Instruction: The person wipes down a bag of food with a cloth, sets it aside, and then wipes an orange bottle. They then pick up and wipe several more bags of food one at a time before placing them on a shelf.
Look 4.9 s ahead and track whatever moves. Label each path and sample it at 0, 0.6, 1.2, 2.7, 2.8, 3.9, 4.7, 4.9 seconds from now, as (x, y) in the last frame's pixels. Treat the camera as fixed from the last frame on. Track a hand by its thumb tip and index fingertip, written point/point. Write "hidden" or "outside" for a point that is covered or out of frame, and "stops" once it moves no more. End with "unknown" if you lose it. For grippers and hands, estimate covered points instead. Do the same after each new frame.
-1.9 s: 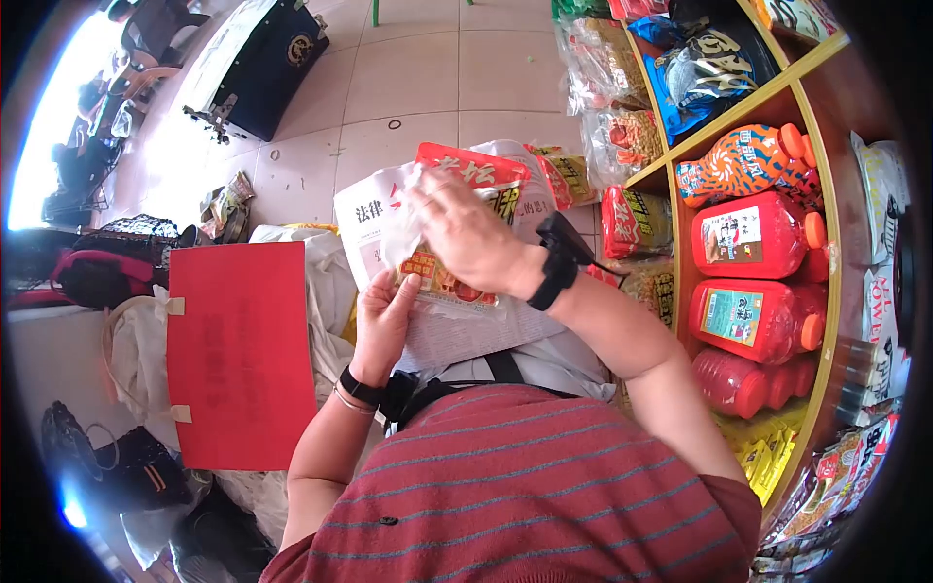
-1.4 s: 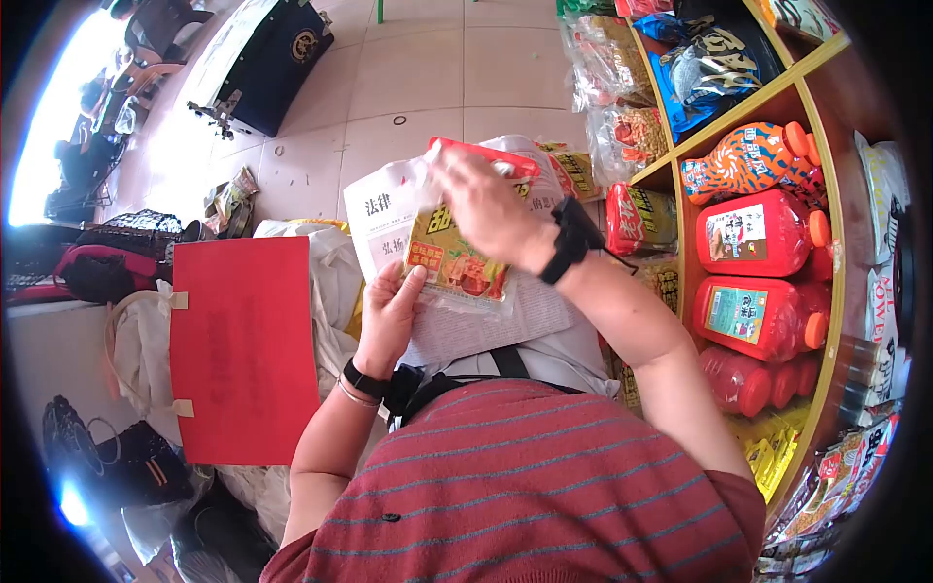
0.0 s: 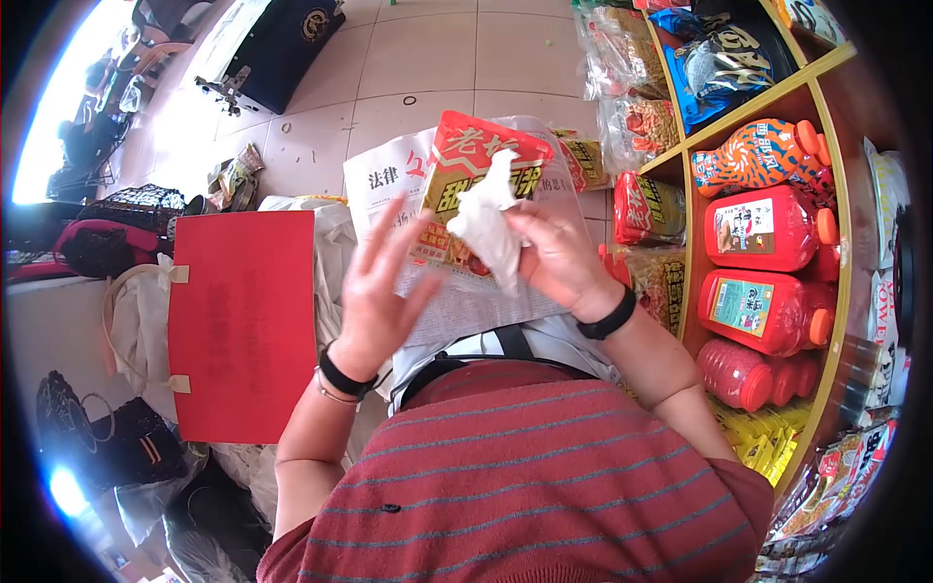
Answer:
red and yellow food bag: (475, 182) (489, 195) (500, 210) (472, 202) (460, 206) (451, 209) (448, 212) (470, 226)
white wiping cloth: (488, 222) (466, 219) (504, 194) (341, 167) (355, 185) (507, 260) (494, 235) (456, 208)
left hand: (437, 270)/(423, 213) (455, 253)/(467, 196) (492, 209)/(520, 160) (349, 205)/(345, 177) (355, 216)/(354, 185) (488, 275)/(510, 235) (477, 246)/(497, 194) (442, 226)/(441, 169)
right hand: (514, 212)/(490, 206) (540, 228)/(537, 222) (550, 171)/(545, 173) (462, 239)/(443, 202) (445, 266)/(430, 241) (521, 209)/(503, 181) (524, 207)/(509, 183) (526, 207)/(512, 183)

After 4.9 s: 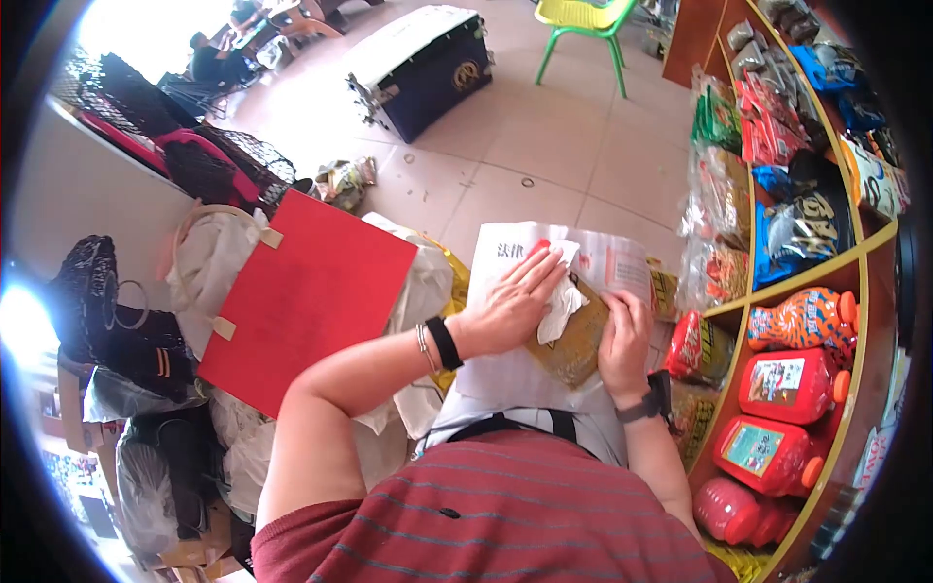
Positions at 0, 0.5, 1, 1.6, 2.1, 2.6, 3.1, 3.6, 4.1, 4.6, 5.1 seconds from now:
red and yellow food bag: (566, 318) (542, 309) (547, 312) (545, 307) (552, 319) (557, 323) (550, 308) (551, 326) (548, 337) (606, 265) (574, 288)
white wiping cloth: (560, 299) (580, 327) (563, 360) (578, 345) (557, 307) (548, 327) (570, 350) (502, 312) (488, 299) (463, 278) (519, 302)
left hand: (542, 309)/(561, 263) (561, 341)/(585, 300) (542, 378)/(571, 342) (559, 363)/(584, 322) (543, 322)/(555, 274) (529, 343)/(548, 296) (550, 364)/(579, 326) (496, 300)/(505, 276) (477, 292)/(483, 278) (451, 273)/(458, 258) (500, 288)/(523, 264)
right hand: (613, 317)/(608, 295) (595, 321)/(597, 294) (596, 317)/(597, 291) (598, 319)/(599, 294) (601, 318)/(599, 292) (598, 316)/(599, 290) (602, 320)/(600, 291) (574, 348)/(605, 312) (571, 353)/(590, 321) (641, 313)/(639, 278) (527, 339)/(527, 309)

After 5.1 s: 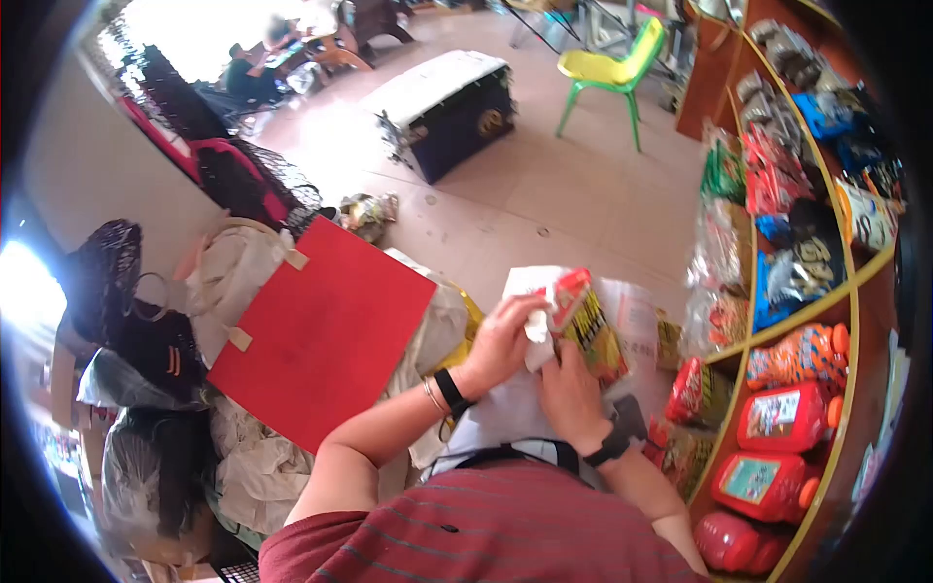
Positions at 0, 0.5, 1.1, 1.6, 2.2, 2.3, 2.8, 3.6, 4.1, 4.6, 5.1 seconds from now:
red and yellow food bag: (588, 328) (577, 340) (561, 338) (567, 345) (556, 357) stops
white wiping cloth: (538, 338) (560, 343) (573, 403) (565, 303) (577, 314) (565, 313) (555, 347) (556, 339) stops
left hand: (522, 325)/(544, 303) (547, 338)/(561, 306) (549, 409)/(581, 376) (561, 310)/(570, 274) (567, 321)/(578, 285) (556, 322)/(566, 284) (532, 370)/(557, 322) (539, 351)/(557, 307) stops
right hand: (542, 373)/(543, 346) (609, 357)/(629, 334) (598, 331)/(585, 315) (599, 345)/(592, 325) (588, 350)/(587, 321) (588, 353)/(585, 325) (583, 353)/(578, 326) (588, 353)/(586, 323) stops

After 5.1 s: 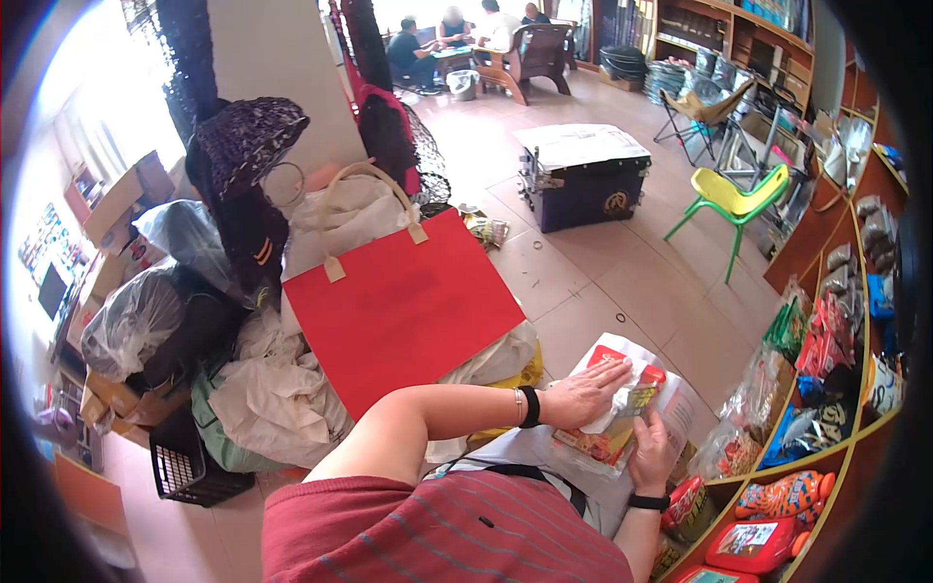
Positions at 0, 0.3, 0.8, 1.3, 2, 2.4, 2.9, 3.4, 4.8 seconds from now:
white wiping cloth: (620, 394) (616, 395) (612, 403) (609, 443) (599, 399) (589, 393) (623, 419) (620, 447) (640, 411)
left hand: (605, 401)/(627, 372) (604, 403)/(628, 372) (605, 405)/(628, 372) (587, 449)/(626, 428) (582, 416)/(607, 379) (581, 398)/(599, 357) (603, 430)/(638, 400) (602, 452)/(638, 420) (626, 423)/(656, 391)

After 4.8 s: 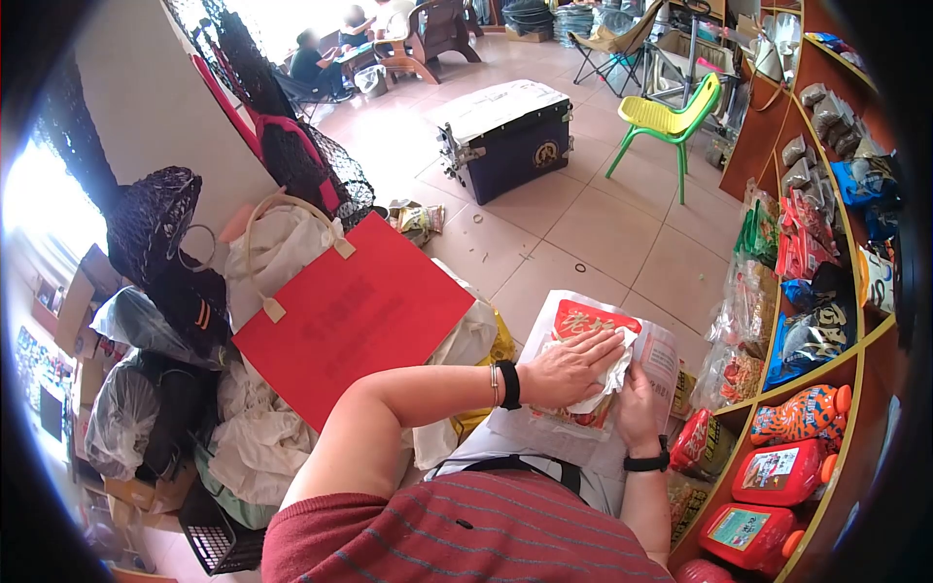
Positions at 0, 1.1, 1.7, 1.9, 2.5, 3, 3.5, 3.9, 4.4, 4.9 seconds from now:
white wiping cloth: (609, 372) hidden (610, 370) (604, 378) (598, 371) (593, 362) (598, 361) (590, 377) (592, 392) (571, 341)

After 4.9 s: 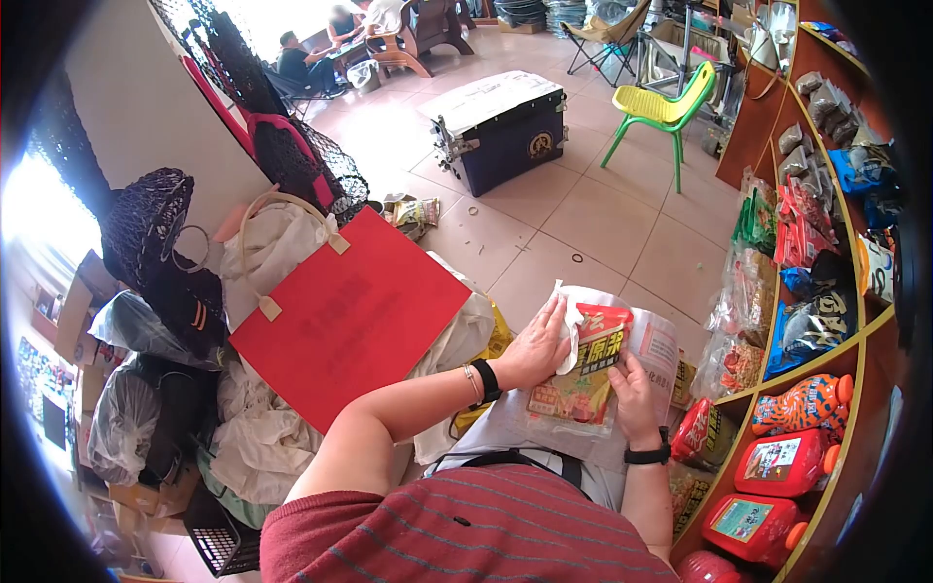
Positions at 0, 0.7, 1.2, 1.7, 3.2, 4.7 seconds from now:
red and yellow food bag: (582, 367) (587, 353) (633, 358) (625, 379) (678, 415) (672, 372)
white wiping cloth: (569, 332) (537, 382) (545, 325) (564, 349) (578, 378) (571, 379)
left hand: (565, 344)/(560, 298) (533, 401)/(532, 356) (536, 322)/(545, 318) (586, 323)/(591, 324) (594, 369)/(591, 369) (579, 369)/(576, 372)
right hand: (610, 368)/(610, 342) (620, 361)/(624, 336) (677, 370)/(675, 341) (684, 377)/(669, 356) (696, 438)/(696, 429) (663, 397)/(665, 393)

